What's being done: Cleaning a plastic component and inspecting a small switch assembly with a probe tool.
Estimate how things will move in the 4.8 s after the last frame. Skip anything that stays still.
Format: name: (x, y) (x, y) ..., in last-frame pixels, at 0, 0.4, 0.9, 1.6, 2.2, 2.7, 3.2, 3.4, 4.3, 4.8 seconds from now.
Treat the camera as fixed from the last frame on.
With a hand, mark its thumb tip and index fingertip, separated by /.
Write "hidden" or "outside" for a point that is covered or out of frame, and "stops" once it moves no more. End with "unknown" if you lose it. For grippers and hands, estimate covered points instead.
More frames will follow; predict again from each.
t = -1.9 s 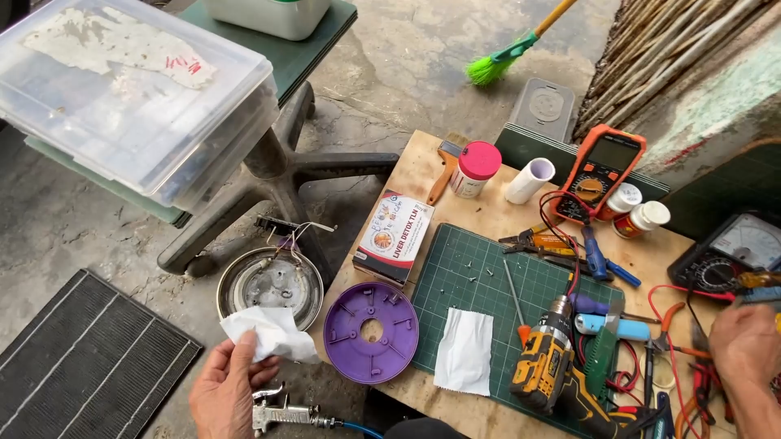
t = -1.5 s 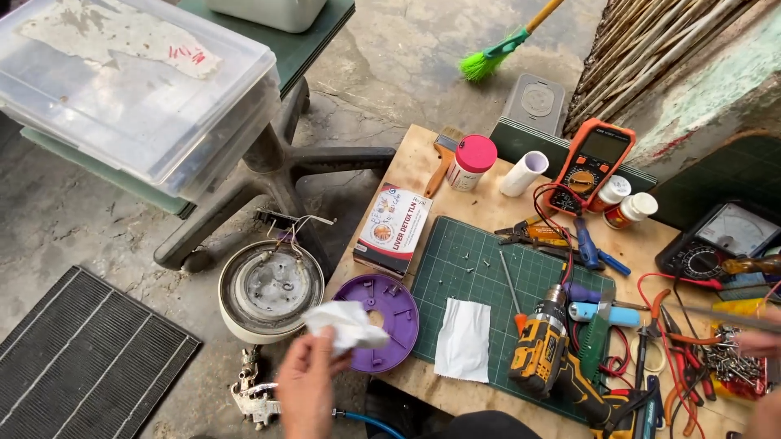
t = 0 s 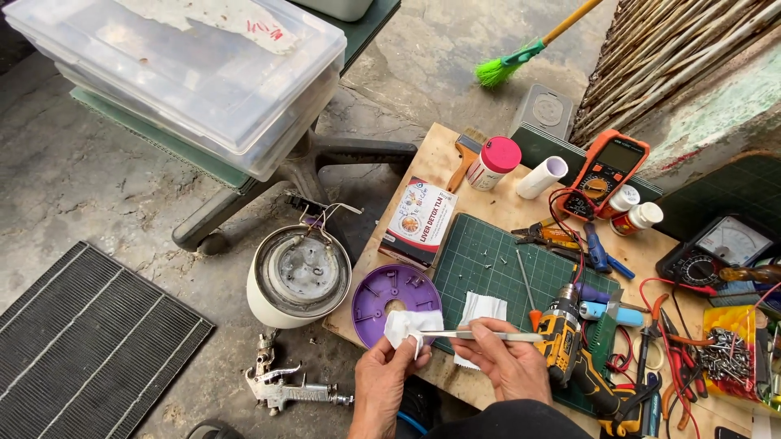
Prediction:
crumpled white tissue: (411, 327) (412, 332) (375, 291) (372, 273) (379, 289) (376, 282) (372, 298) (375, 284) (383, 294) (400, 291)
metal tweezers: (481, 335) (470, 346) (398, 307) (389, 295) (412, 289) (394, 299) (394, 311) (391, 310) (400, 326) (426, 313)
left hand: (414, 337)/(417, 328) (411, 345)/(408, 329) (400, 348)/(341, 300) (403, 340)/(348, 287) (412, 350)/(350, 288) (406, 353)/(351, 288) (404, 350)/(351, 291) (401, 349)/(353, 289) (406, 347)/(354, 286) (414, 354)/(355, 288)
right hand: (479, 329)/(473, 324) (461, 344)/(451, 338) (388, 310)/(382, 300) (373, 292)/(369, 282) (392, 291)/(387, 285) (382, 301)/(374, 292) (383, 316)/(377, 308) (379, 313)/(373, 300) (390, 318)/(385, 301) (415, 310)/(410, 295)

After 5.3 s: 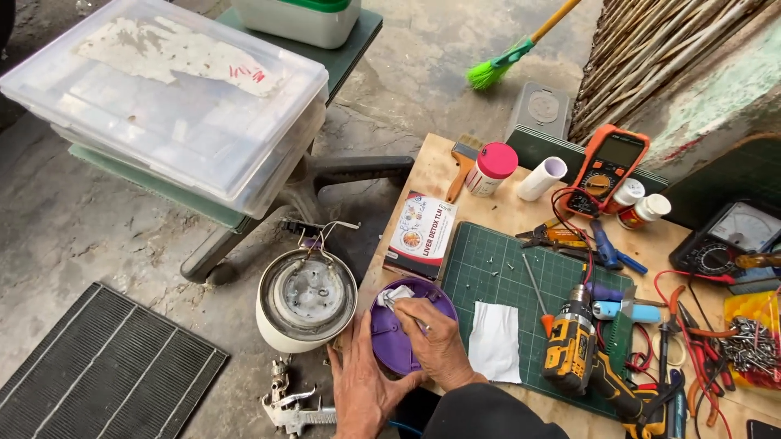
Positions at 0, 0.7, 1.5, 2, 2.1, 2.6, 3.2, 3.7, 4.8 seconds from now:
crumpled white tissue: (394, 296) (409, 288) (392, 305) (415, 325) (412, 318) (394, 308) (390, 321) (390, 327) (388, 328)
metal tweezers: (410, 316) (423, 291) (406, 333) (445, 337) (442, 327) (407, 353) (408, 342) (404, 340) (388, 362)
left hand: (428, 371)/(365, 310) (429, 371)/(364, 308) (421, 372)/(370, 309) (433, 369)/(369, 309) (433, 369)/(370, 308) (406, 356)/(370, 312) (418, 362)/(370, 310) (420, 363)/(370, 311) (399, 354)/(368, 311)
right hand: (399, 318)/(394, 308) (414, 290)/(409, 282) (396, 336)/(386, 323) (431, 339)/(425, 328) (429, 329)/(422, 321) (392, 358)/(384, 341) (398, 343)/(389, 333) (393, 336)/(388, 332) (381, 355)/(379, 355)

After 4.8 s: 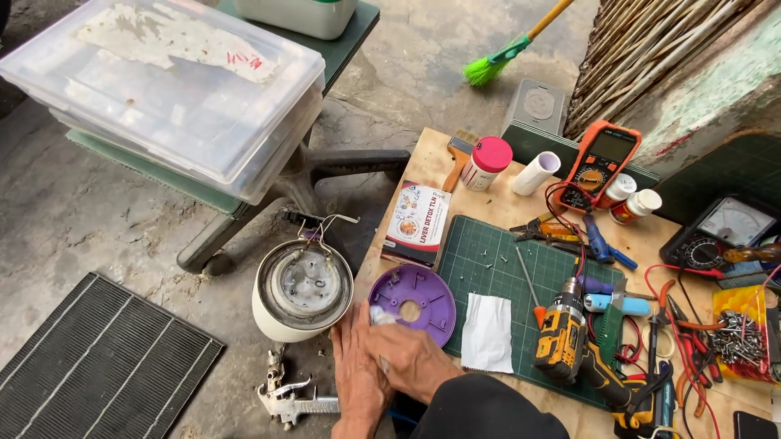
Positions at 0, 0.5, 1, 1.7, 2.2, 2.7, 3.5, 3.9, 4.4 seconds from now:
crumpled white tissue: (382, 317) (392, 287) (399, 286) (411, 283) (418, 291) (415, 287) (431, 306) stops
metal tweezers: (382, 350) (414, 284) (416, 308) (442, 312) (457, 304) (460, 291) (485, 302) (466, 310) (466, 302)
left hand: (394, 344)/(363, 301) (426, 356)/(363, 300) stops
right hand: (375, 343)/(374, 343) (404, 285)/(399, 283) (402, 315)/(396, 303) (427, 309)/(421, 296) (443, 303)/(438, 297) (445, 290)/(440, 287) (470, 303)/(462, 304) (455, 319)/(445, 318) (454, 303)/(448, 306)

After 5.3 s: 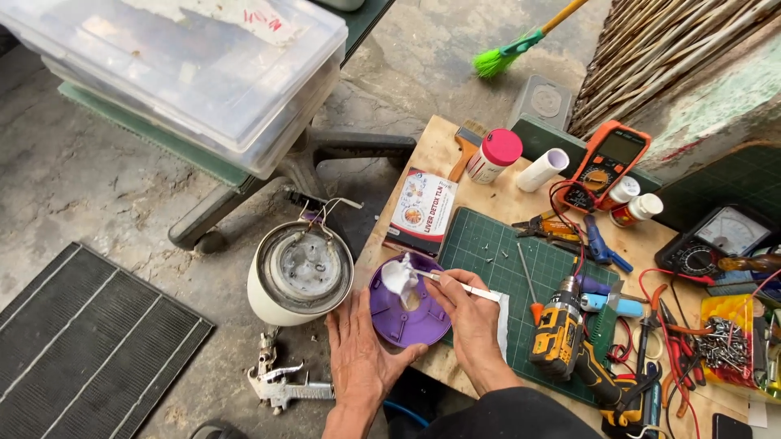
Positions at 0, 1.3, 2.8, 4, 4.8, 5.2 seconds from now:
round purple plastic cover: (411, 300) (412, 301) (413, 301) (415, 301) (416, 300) (398, 320)
crumpled white tissue: (399, 278) (389, 283) (417, 273) (430, 288) (447, 296) (429, 320)
metal tweezers: (455, 283) (410, 305) (451, 278) (472, 310) (473, 309) (468, 324)
left hand: (424, 348)/(362, 287) (419, 344)/(365, 287) (428, 348)/(365, 287) (428, 349)/(367, 287) (398, 323)/(365, 302) (363, 319)/(349, 306)
right hand: (441, 280)/(442, 278) (404, 308)/(397, 298) (439, 278)/(432, 275) (457, 309)/(447, 304) (461, 309)/(454, 300) (455, 320)/(448, 319)

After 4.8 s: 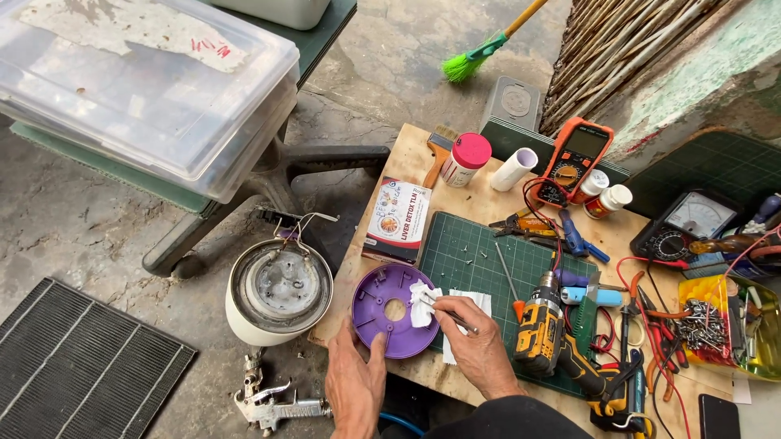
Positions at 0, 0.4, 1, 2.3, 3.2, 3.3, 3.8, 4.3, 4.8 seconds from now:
round purple plastic cover: (395, 310) (376, 332) (364, 335) stops
crumpled white tissue: (422, 304) (407, 329) (410, 340) (395, 337) (409, 314) (401, 319) (393, 331) (370, 326) (359, 334)
metal tweezers: (449, 315) (445, 331) (449, 336) (441, 344) (445, 321) (431, 326) (426, 337) (399, 333) (391, 344)
left hand: (378, 335)/(344, 316) (338, 335)/(325, 322) (372, 351)/(336, 318) (388, 347)/(378, 327) (348, 360)/(327, 360) stops
right hand: (437, 316)/(430, 307) (433, 328)/(426, 326) (437, 335)/(436, 332) (435, 347)/(431, 340) (430, 323)/(430, 321) (421, 330)/(418, 329) (413, 336)/(412, 338) (389, 335)/(386, 333) (380, 345)/(377, 345)

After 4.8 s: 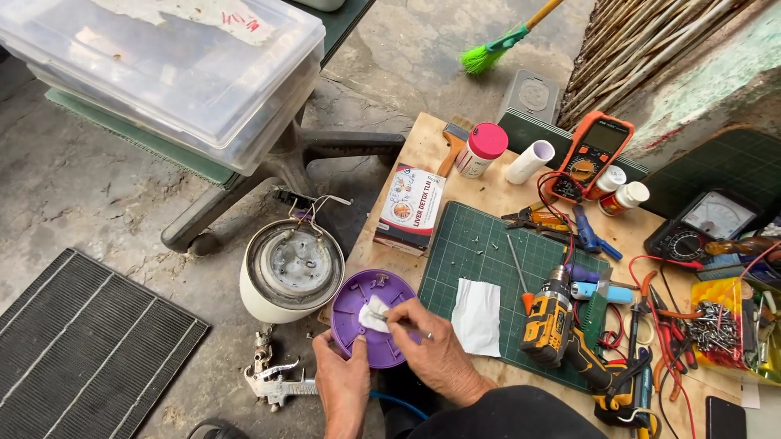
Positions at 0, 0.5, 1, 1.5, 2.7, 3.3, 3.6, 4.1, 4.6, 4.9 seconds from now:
round purple plastic cover: (375, 318) (375, 319) (379, 321) (380, 317) (382, 315) (237, 346) (131, 402) (116, 424) outside (146, 416)
crumpled white tissue: (373, 315) (386, 306) (416, 333) (415, 299) (406, 347) (298, 268) outside outside (57, 414) (134, 361)
metal tweezers: (404, 326) (412, 314) (440, 339) (430, 331) (431, 350) (394, 244) outside outside (127, 409) (189, 354)
left hand: (359, 338)/(338, 337) (359, 338)/(339, 338) (362, 340)/(341, 338) (364, 337)/(343, 332) (365, 333)/(347, 329) (196, 374)/(203, 350) outside/(106, 382) outside/(84, 424) (65, 374)/outside (214, 401)/(159, 396)
right hand: (393, 326)/(390, 326) (404, 314)/(402, 314) (435, 338)/(435, 340) (422, 330)/(418, 326) (419, 349)/(423, 353) (360, 262)/(368, 254) outside outside (107, 424)/(113, 422) (172, 362)/(175, 359)

